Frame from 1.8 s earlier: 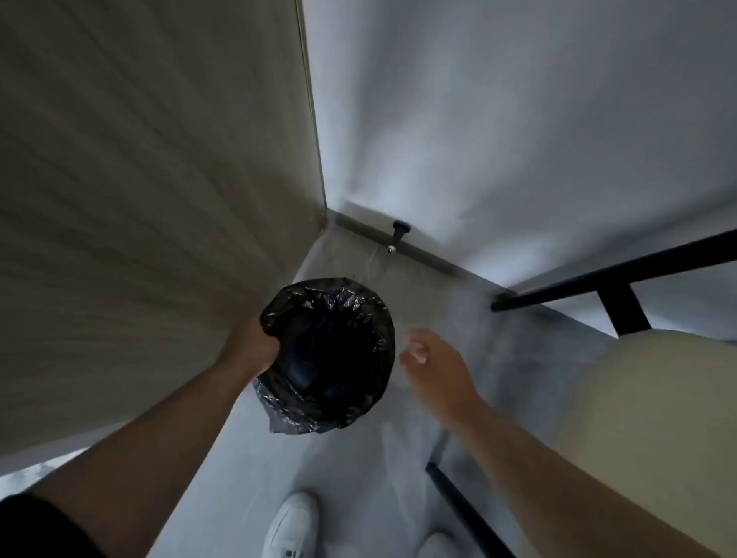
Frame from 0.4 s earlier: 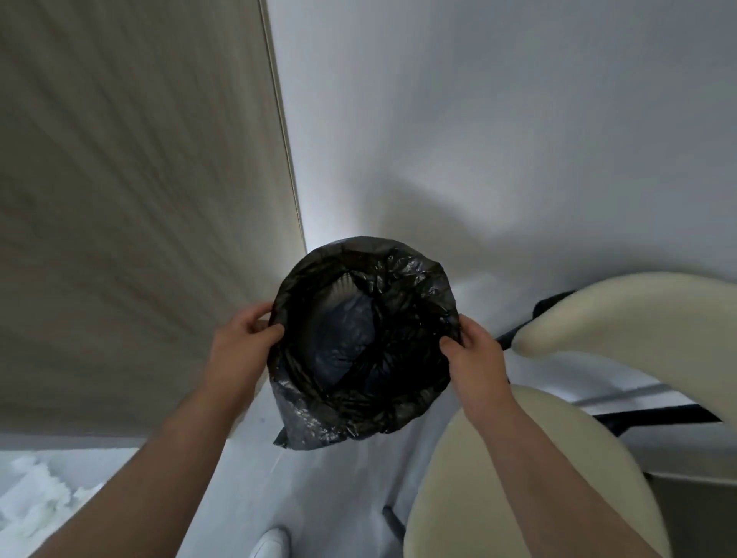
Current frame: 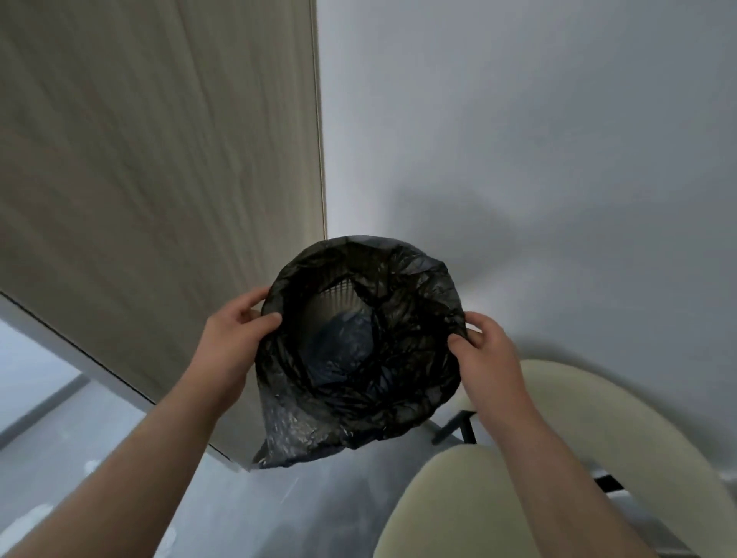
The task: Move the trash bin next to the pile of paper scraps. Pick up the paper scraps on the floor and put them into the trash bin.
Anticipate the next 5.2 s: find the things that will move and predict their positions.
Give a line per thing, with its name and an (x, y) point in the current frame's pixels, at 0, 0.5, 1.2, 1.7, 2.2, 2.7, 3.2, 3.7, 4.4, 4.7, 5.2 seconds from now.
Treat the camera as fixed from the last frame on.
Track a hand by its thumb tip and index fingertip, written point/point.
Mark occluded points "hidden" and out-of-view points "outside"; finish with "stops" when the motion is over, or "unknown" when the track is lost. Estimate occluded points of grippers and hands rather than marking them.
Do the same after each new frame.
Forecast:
trash bin covered with black bag: (359, 345) (202, 423) hidden hidden outside outside outside outside outside stops
left hand: (280, 315)/(286, 290) outside unknown
right hand: (454, 338)/(450, 317) (300, 400)/(296, 364) unknown

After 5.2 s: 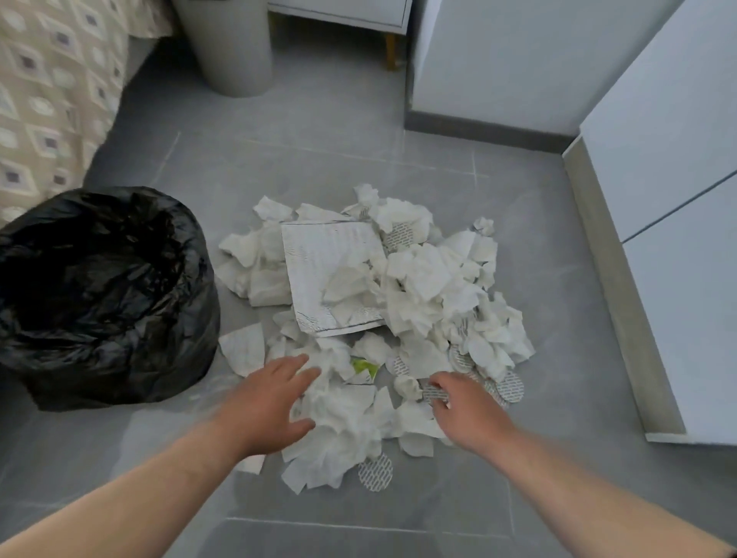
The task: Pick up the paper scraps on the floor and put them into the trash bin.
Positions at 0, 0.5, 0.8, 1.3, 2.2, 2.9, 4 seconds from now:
bunch of white paper scraps: (334, 423) (341, 404) (339, 398) (336, 386) (342, 379) (318, 330) (27, 238)
bunch of crumpled white tissues: (420, 288) (420, 288) (420, 288) (420, 288) (420, 303) (426, 282) (200, 107)
left hand: (321, 416)/(323, 357) (306, 390)/(324, 375) (315, 370)/(323, 368) (301, 390)/(315, 379) (320, 352)/(331, 347) (285, 320)/(289, 317) outside
right hand: (433, 397)/(425, 378) (408, 363)/(400, 345) (387, 393)/(387, 342) (420, 327)/(415, 321) (428, 321)/(426, 311) (443, 291)/(446, 296) (159, 98)/(187, 123)

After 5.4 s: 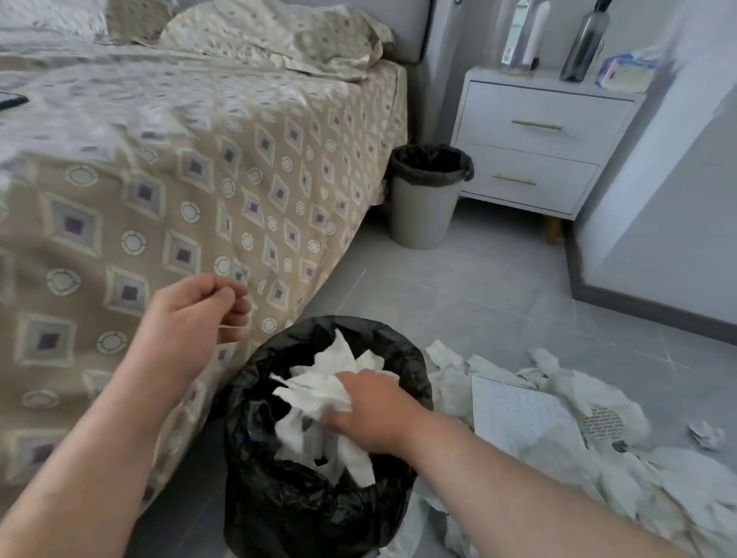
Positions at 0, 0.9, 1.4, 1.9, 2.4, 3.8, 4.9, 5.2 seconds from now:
silver foil pouch: (518, 420) (518, 420) (540, 472) (551, 473) (557, 528) (591, 545) hidden hidden
bunch of crumpled white tissues: (322, 403) (358, 404) stops
bunch of tissues with a printed disc: hidden (564, 490) (594, 518) outside outside outside hidden hidden
left hand: (224, 291)/(249, 294) (510, 456)/(494, 443) (515, 492)/(522, 495) (539, 430)/(541, 428) (536, 517)/(534, 508) outside unknown
right hand: (323, 412)/(332, 394) (571, 514)/(563, 471) (615, 532)/(613, 529) outside/(721, 545) outside outside unknown

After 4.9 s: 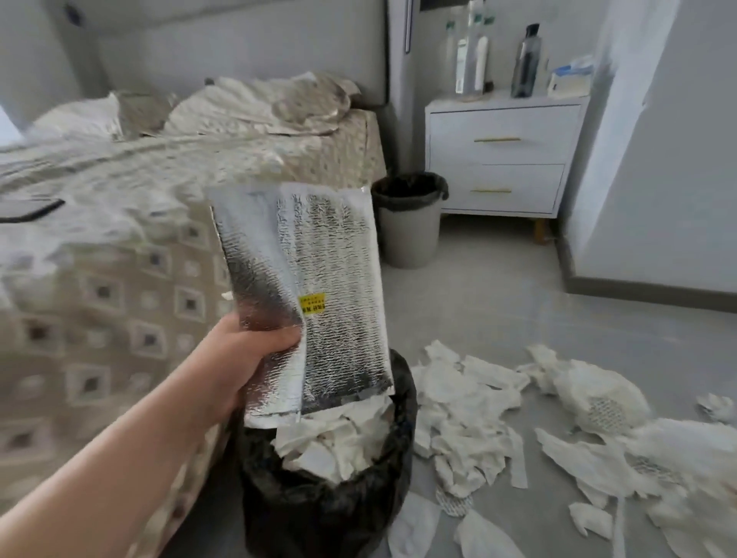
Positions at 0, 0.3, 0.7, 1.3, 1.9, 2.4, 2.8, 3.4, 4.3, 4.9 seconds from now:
bunch of tissues with a printed disc: hidden hidden hidden hidden (351, 366) (347, 403) (331, 382) stops

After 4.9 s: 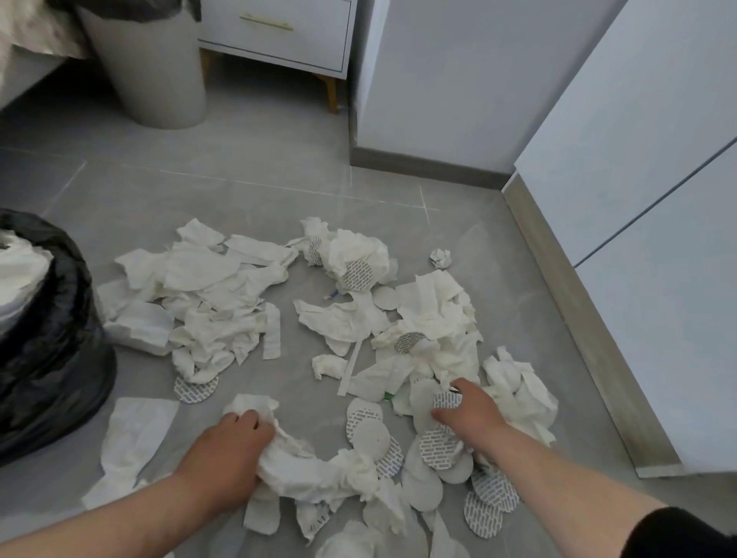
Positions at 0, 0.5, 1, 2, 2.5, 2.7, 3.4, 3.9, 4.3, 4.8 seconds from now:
wad of white paper scraps: (302, 466) (316, 414) hidden hidden hidden outside hidden hidden hidden hidden
bunch of round paper discs and scraps: (432, 408) (447, 369) hidden hidden hidden (28, 102) outside outside stops
bunch of flat white paper strips: hidden hidden hidden hidden hidden hidden hidden (122, 475) (122, 475) (162, 498)
left hand: (263, 453)/(272, 432) (271, 402)/(268, 414) unknown
right hand: (433, 411)/(445, 402) (439, 349)/(443, 336) unknown

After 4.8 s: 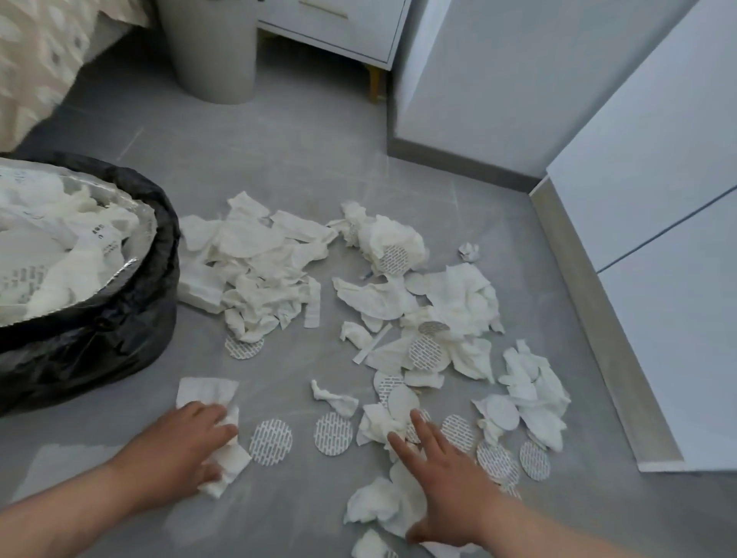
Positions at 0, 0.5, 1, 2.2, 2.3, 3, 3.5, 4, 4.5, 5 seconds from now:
bunch of flat white paper strips: (217, 437) (269, 427) (327, 432) (343, 371) (331, 344) outside outside outside hidden hidden
bunch of white scraps and discs: (391, 431) (383, 434) (393, 419) (464, 366) (449, 339) (353, 227) (277, 182) (109, 251) (26, 235) (26, 235)
left hand: (200, 514)/(222, 455) (250, 469)/(285, 435) (313, 453)/(345, 433) (337, 354)/(325, 344) (328, 325)/(310, 314) outside outside outside (264, 108)/(244, 157) (330, 326)/(322, 304)
right hand: (403, 531)/(388, 425) (398, 457)/(383, 397) (407, 430)/(404, 382) (467, 355)/(471, 360) (468, 335)/(474, 340) (317, 188)/(296, 164) (179, 112)/(164, 103) outside (304, 193)/(311, 189) (464, 319)/(472, 297)

